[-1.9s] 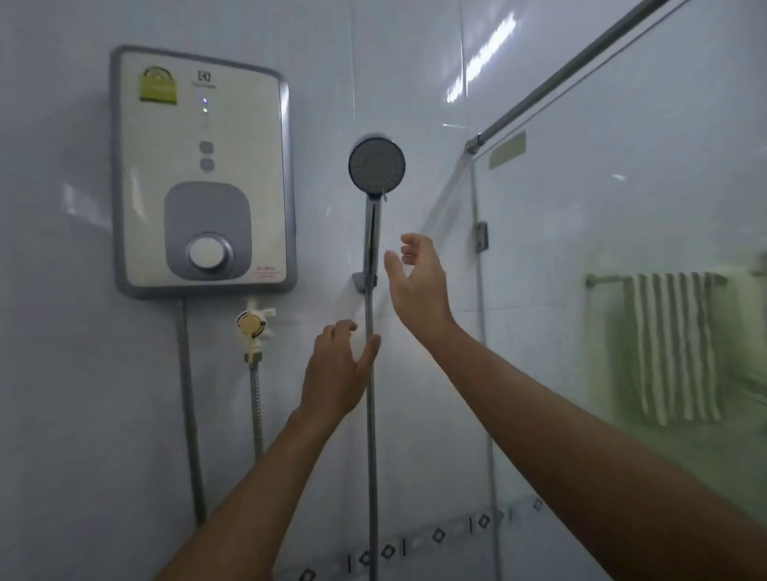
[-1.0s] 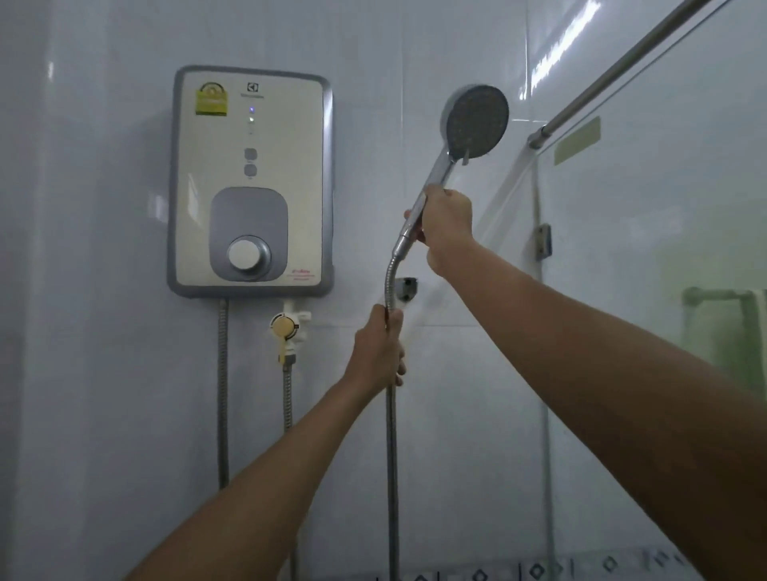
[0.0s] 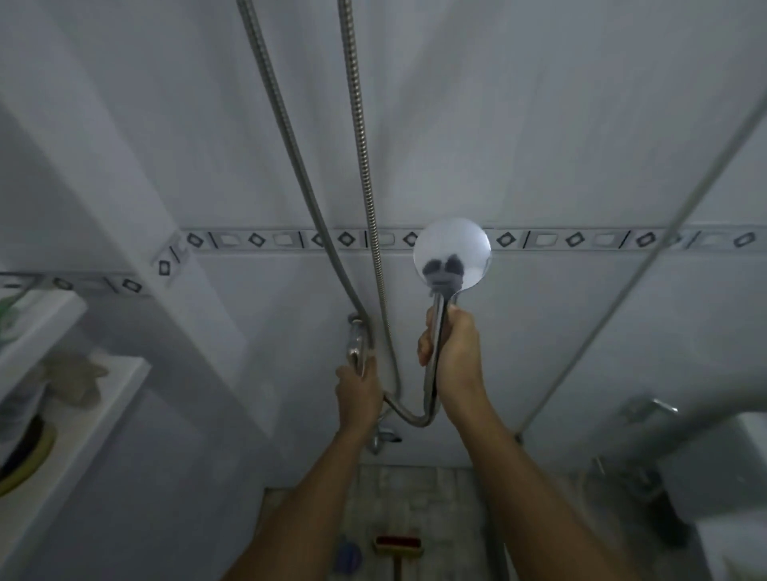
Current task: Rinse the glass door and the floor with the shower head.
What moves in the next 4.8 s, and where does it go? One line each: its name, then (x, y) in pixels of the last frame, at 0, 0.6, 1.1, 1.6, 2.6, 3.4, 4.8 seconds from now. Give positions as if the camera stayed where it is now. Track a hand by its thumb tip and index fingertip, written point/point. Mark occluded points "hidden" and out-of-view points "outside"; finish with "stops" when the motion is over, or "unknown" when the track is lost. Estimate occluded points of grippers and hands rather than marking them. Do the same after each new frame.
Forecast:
chrome handheld shower head: (449, 276) (430, 261) (494, 253) hidden hidden hidden hidden
flexible metal shower hose: (362, 317) (363, 316) (366, 318) (450, 445) outside outside hidden
left hand: (369, 351)/(366, 373) (351, 341)/(376, 374) (396, 325)/(424, 381) outside/(699, 411) unknown
right hand: (447, 310)/(426, 327) (446, 283)/(410, 317) (515, 284)/(477, 321) unknown

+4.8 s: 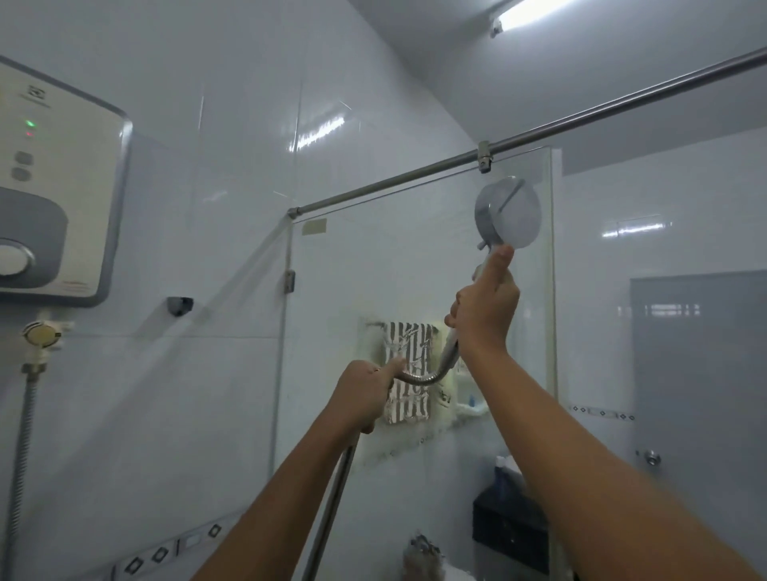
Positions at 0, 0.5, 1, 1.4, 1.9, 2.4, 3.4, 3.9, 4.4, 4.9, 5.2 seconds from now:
chrome handheld shower head: (506, 228) (558, 295) (550, 435) outside outside outside outside outside outside hidden hidden
flexible metal shower hose: (328, 515) outside outside outside outside outside outside outside hidden hidden hidden
left hand: (402, 356)/(387, 391) (494, 456)/(470, 489) outside outside outside outside outside outside unknown
right hand: (509, 245)/(471, 277) (569, 311)/(541, 359) (566, 448)/(555, 505) outside outside outside outside outside unknown

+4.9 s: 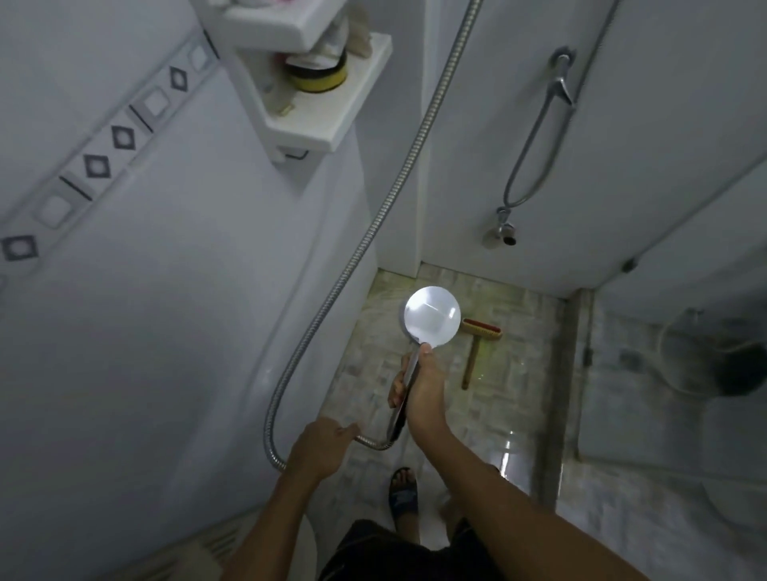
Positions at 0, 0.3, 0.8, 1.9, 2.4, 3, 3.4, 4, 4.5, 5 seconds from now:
chrome handheld shower head: (429, 327) (427, 319) (447, 245) (654, 448) (696, 439) (722, 350) (719, 324) (715, 317) (647, 290) (498, 232)
flexible metal shower hose: (348, 270) (341, 271) (357, 244) (454, 245) (476, 239) (507, 204) (514, 194) (518, 182) (497, 184) (429, 181)
left hand: (363, 421)/(342, 450) (359, 414)/(336, 444) (361, 354)/(340, 384) (497, 438)/(461, 452) (519, 435)/(491, 445) (553, 379)/(531, 394) (560, 367)/(537, 379) (558, 368)/(533, 370) (530, 360)/(494, 375) (423, 331)/(401, 352)
right hand: (423, 344)/(403, 373) (420, 335)/(400, 364) (441, 263)/(420, 291) (632, 449)/(587, 450) (671, 443)/(624, 442) (700, 358)/(661, 366) (698, 331)/(660, 347) (695, 325)/(658, 346) (636, 299)/(602, 324) (491, 245)/(466, 272)

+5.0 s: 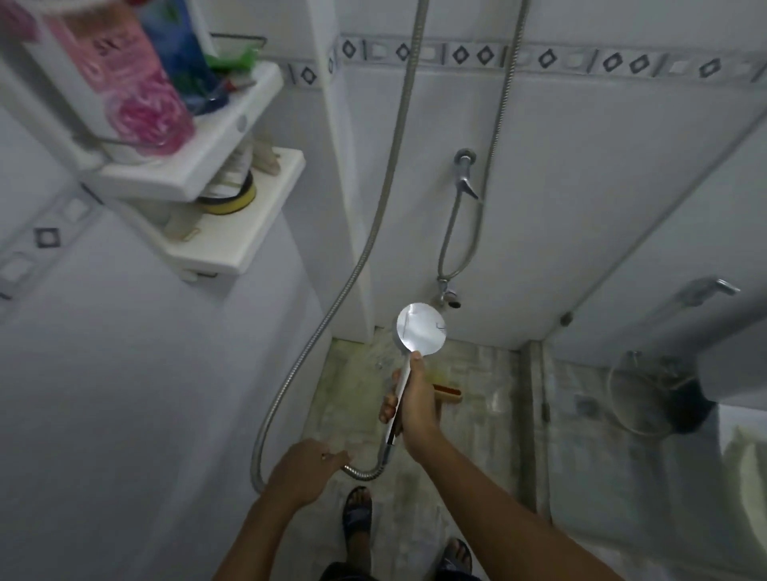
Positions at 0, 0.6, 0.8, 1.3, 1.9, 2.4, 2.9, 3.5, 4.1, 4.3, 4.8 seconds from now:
chrome handheld shower head: (418, 338) (330, 283) (318, 271) (319, 270) (324, 294) (342, 347) (343, 417) (481, 509) outside outside outside
flexible metal shower hose: (348, 287) (306, 264) (294, 281) (298, 277) (307, 273) (313, 295) (279, 351) (298, 374) (362, 367) (357, 366) (353, 368)
left hand: (354, 451)/(331, 480) (279, 393)/(246, 418) (276, 381)/(244, 404) (281, 379)/(248, 399) (280, 405)/(246, 428) (292, 462)/(262, 497) (275, 552)/outside (323, 577)/outside outside outside (392, 574)/outside
right hand: (412, 353)/(391, 382) (324, 298)/(310, 325) (314, 286)/(302, 311) (316, 283)/(306, 312) (320, 309)/(305, 339) (335, 363)/(322, 390) (339, 437)/(316, 475) (463, 519)/(426, 540) outside outside outside

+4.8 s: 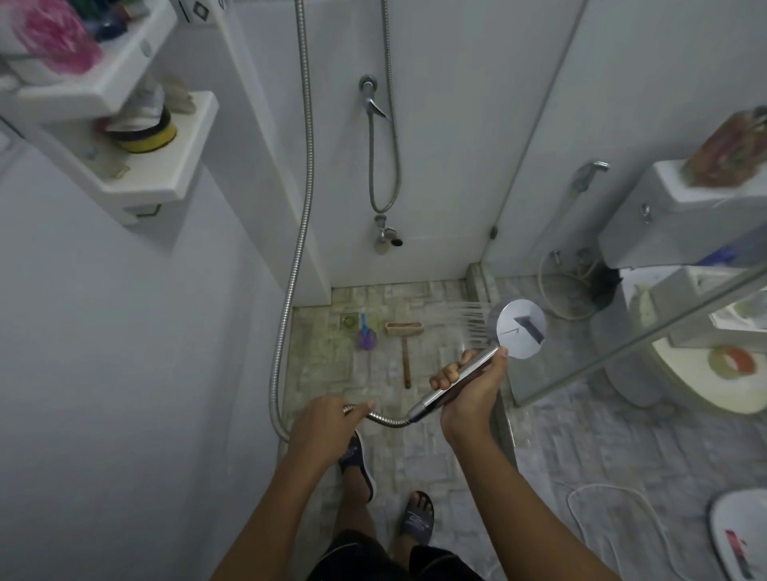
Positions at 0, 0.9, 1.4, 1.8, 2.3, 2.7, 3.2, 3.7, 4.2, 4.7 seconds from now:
chrome handheld shower head: (513, 337) (524, 305) (501, 280) (478, 242) (457, 200) (469, 219) (467, 222) (474, 211) (520, 182) (466, 155)
flexible metal shower hose: (301, 246) (314, 232) (317, 215) (308, 192) (314, 178) (315, 175) (318, 173) (314, 151) (343, 133) (353, 143)
left hand: (371, 399)/(341, 430) (388, 370)/(360, 399) (378, 350)/(352, 376) (364, 312)/(342, 339) (357, 270)/(336, 294) (367, 270)/(345, 284) (365, 268)/(342, 282) (366, 256)/(341, 269) (412, 229)/(392, 247) (399, 219)/(387, 240)
right hand: (499, 347)/(462, 362) (507, 316)/(472, 332) (488, 292)/(456, 307) (465, 254)/(436, 268) (448, 210)/(423, 224) (458, 225)/(434, 240) (456, 228)/(432, 241) (463, 217)/(437, 230) (508, 188)/(484, 203) (467, 161)/(449, 178)

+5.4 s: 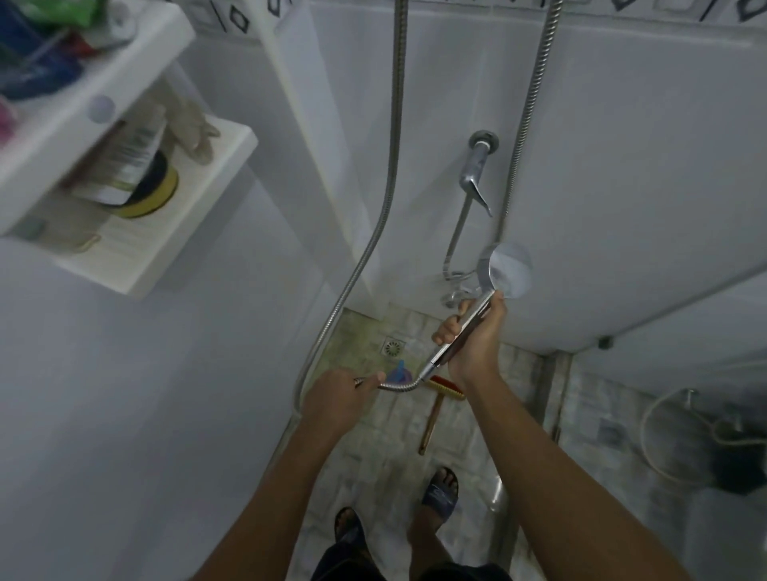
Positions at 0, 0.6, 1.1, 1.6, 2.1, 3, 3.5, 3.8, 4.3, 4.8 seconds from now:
chrome handheld shower head: (500, 280) (384, 322) (274, 422) (260, 469) (226, 481) (228, 474) (298, 469) (335, 492) (348, 514) (312, 471)
flexible metal shower hose: (374, 240) (325, 279) (238, 336) (210, 370) (204, 379) (211, 382) (222, 378) (236, 377) (260, 376) (221, 362)
left hand: (382, 371)/(355, 401) (290, 432)/(264, 467) (206, 517)/(173, 548) (189, 564)/outside outside outside outside (239, 577)/outside outside (229, 545)/(186, 572)
right hand: (495, 292)/(462, 314) (377, 336)/(351, 367) (265, 442)/(241, 470) (246, 487)/(229, 515) (215, 498)/(203, 532) (220, 487)/(211, 528) (285, 485)/(267, 499) (324, 503)/(295, 526) (343, 530)/(307, 556) (302, 485)/(274, 511)

